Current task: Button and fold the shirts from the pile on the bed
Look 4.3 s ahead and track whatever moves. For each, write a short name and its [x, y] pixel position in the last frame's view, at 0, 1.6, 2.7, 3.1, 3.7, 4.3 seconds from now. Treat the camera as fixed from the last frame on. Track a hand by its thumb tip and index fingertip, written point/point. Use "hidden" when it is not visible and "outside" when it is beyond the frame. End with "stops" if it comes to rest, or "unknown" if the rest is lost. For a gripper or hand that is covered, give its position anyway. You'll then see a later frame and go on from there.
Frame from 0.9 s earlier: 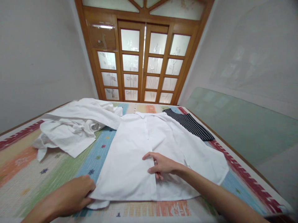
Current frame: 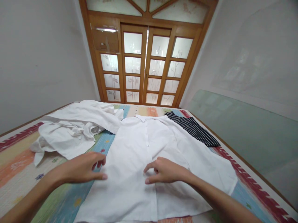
white button-up shirt: [150, 158] [149, 153] [148, 149] [148, 151] stops
left hand: [105, 176]/[102, 169] [112, 125]/[112, 126] [126, 127]/[126, 125] [129, 135]/[127, 129] [112, 125]/[112, 122] [108, 127]/[106, 124]
right hand: [146, 183]/[144, 174] [137, 123]/[139, 119] [137, 121]/[139, 118] [138, 122]/[140, 119] [129, 132]/[132, 127] unknown

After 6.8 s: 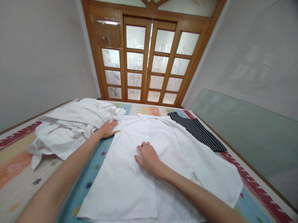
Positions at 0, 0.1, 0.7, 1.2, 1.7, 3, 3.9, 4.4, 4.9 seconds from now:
white button-up shirt: [150, 155] [151, 155] [151, 156] [151, 158] [151, 159] [151, 157] [151, 159] [151, 162] [151, 163]
left hand: [119, 132]/[118, 124] [119, 131]/[118, 124] [119, 131]/[119, 125] [119, 133]/[119, 125] [113, 128]/[112, 131] [120, 138]/[117, 126] [115, 155]/[105, 139] [111, 166]/[105, 149] [107, 176]/[105, 155]
right hand: [136, 156]/[137, 152] [142, 161]/[143, 156] [153, 176]/[152, 169] [152, 194]/[148, 182] [157, 182]/[154, 180] [135, 145]/[136, 137] [147, 177]/[144, 165] [155, 194]/[152, 171] [155, 217]/[148, 188]

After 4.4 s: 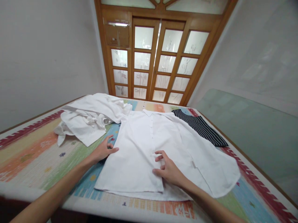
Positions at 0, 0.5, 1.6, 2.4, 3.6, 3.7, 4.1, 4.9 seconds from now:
left hand: [119, 148]/[114, 136] [116, 154]/[114, 140] [126, 168]/[130, 153] [129, 166]/[133, 149] [141, 139]/[142, 137] [145, 136]/[147, 135] [165, 127]/[165, 123] [160, 125]/[160, 125]
right hand: [155, 172]/[154, 155] [155, 188]/[150, 168] [146, 137]/[144, 135] unknown

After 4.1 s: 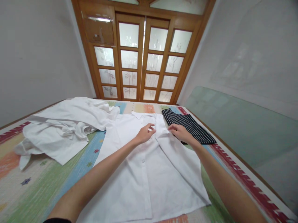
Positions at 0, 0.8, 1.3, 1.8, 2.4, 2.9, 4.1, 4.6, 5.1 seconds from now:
left hand: [155, 131]/[155, 127] [150, 128]/[150, 128] [145, 128]/[145, 126] [144, 130]/[148, 128] [144, 130]/[148, 127] [144, 129]/[147, 126] [143, 131]/[145, 129] [147, 135]/[147, 129] [147, 134]/[147, 128]
right hand: [169, 132]/[167, 132] [163, 145]/[159, 145] [165, 137]/[164, 139] [160, 133]/[159, 134] [163, 129]/[163, 124] [161, 138]/[159, 136] [174, 124]/[173, 126] [173, 126]/[174, 125] [187, 108]/[190, 113]

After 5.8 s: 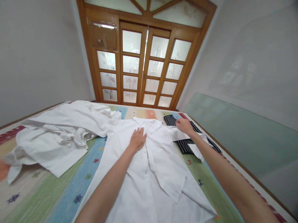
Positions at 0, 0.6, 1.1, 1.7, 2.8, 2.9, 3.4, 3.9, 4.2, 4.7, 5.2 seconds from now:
white button-up shirt: [145, 162] [144, 161] [145, 158] [143, 155] [145, 154] [146, 154] [145, 155] [146, 154] [145, 154] [146, 154] [145, 157]
left hand: [146, 135]/[144, 129] [141, 134]/[142, 130] [142, 129]/[142, 125] [137, 122]/[141, 118] [139, 125]/[139, 125] [139, 125]/[138, 125] [138, 125]/[138, 123] [137, 123]/[135, 119] [131, 120]/[134, 116] [136, 122]/[138, 118] [138, 128]/[141, 124]
right hand: [178, 124]/[176, 125] [150, 123]/[151, 116] [151, 127]/[150, 118] [150, 129]/[149, 124] [150, 124]/[148, 118] [147, 124]/[147, 119] [144, 127]/[144, 123] [140, 130]/[145, 124] [142, 132]/[143, 125] [140, 140]/[142, 131] [166, 170]/[158, 160]

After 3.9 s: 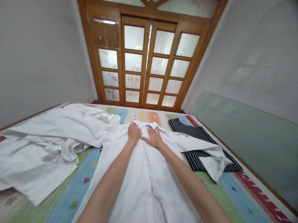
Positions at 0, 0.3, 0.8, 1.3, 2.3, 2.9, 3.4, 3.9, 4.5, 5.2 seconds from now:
white button-up shirt: [148, 167] [147, 166] [148, 167] [147, 174] [146, 191] [146, 202] [144, 197] [145, 196] [147, 200] [145, 199]
left hand: [138, 128]/[136, 124] [132, 125]/[135, 120] [137, 127]/[139, 123] [139, 135]/[142, 130] [111, 201]/[116, 179] outside/[80, 202] outside outside outside outside
right hand: [142, 137]/[147, 129] [143, 139]/[145, 131] [141, 150]/[143, 139] [174, 200]/[163, 181] outside outside outside outside unknown

